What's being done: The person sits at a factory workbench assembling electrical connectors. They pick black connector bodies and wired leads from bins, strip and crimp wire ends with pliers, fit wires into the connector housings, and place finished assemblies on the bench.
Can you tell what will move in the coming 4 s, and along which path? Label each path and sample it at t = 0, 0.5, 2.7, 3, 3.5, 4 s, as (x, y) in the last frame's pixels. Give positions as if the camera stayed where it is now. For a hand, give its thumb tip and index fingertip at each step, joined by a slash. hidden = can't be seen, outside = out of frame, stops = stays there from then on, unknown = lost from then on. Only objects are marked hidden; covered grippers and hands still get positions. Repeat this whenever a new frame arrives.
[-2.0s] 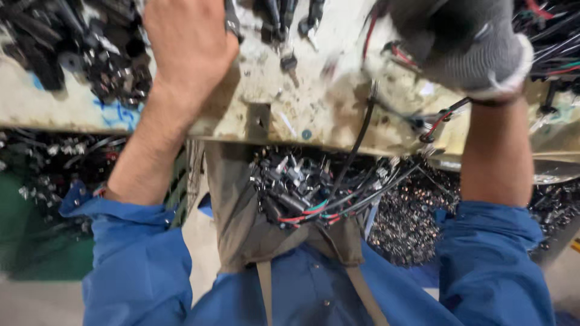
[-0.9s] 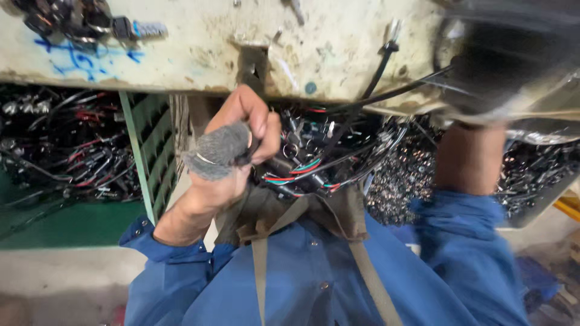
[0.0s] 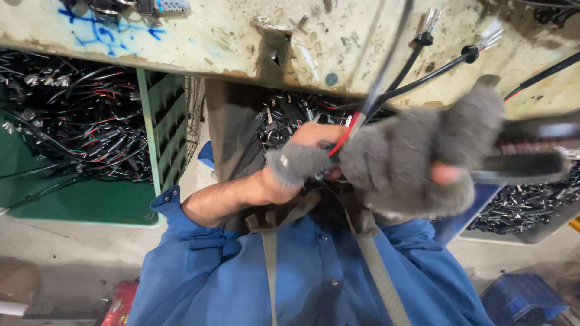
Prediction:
black-handled pliers with red lettering: (512, 149) (416, 137) (403, 110) (415, 110) (456, 189) (407, 174)
black cylindrical switch body with keys: hidden hidden outside (240, 3) (347, 157) (339, 158)
black-sleeved wire lead: (386, 68) (379, 114) hidden hidden hidden hidden
black-sleeved wire lead: hidden hidden (539, 60) (544, 46) (410, 85) (403, 85)
left hand: (335, 161)/(349, 162) (319, 211)/(342, 194) outside (285, 53)/outside (344, 151)/(342, 142) (345, 183)/(334, 144)
right hand: (412, 169)/(428, 138) (416, 110)/(423, 93) (432, 107)/(419, 89) (420, 98)/(431, 76) (388, 171)/(394, 147) (358, 162)/(363, 146)

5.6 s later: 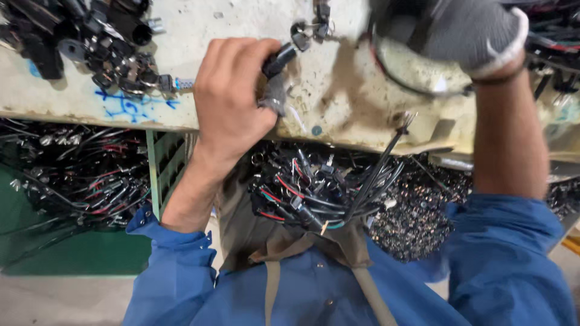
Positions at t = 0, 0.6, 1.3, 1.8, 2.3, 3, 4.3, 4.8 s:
black-handled pliers with red lettering: (408, 23) (455, 204) (476, 193) (420, 149) (386, 123) (390, 236) (423, 151) (484, 179)
black cylindrical switch body with keys: (278, 61) (318, 180) (326, 196) hidden hidden hidden hidden hidden
black cylindrical switch body with keys: hidden hidden hidden (320, 26) hidden hidden (320, 196) hidden
black-sleeved wire lead: (403, 83) (396, 136) (383, 136) (357, 181) hidden hidden hidden hidden
black-sleeved wire lead: hidden hidden hidden hidden (490, 72) (393, 129) (340, 113) (378, 198)
left hand: (268, 88)/(273, 48) (331, 204)/(322, 175) (310, 197)/(354, 190) (307, 240)/(323, 222) unknown
right hand: (377, 61)/(372, 42) (397, 177)/(393, 184) (436, 209)/(431, 202) (472, 27)/(476, 26) (378, 113)/(380, 99) (350, 204)/(363, 201) (402, 185)/(396, 179) (457, 146)/(477, 151)

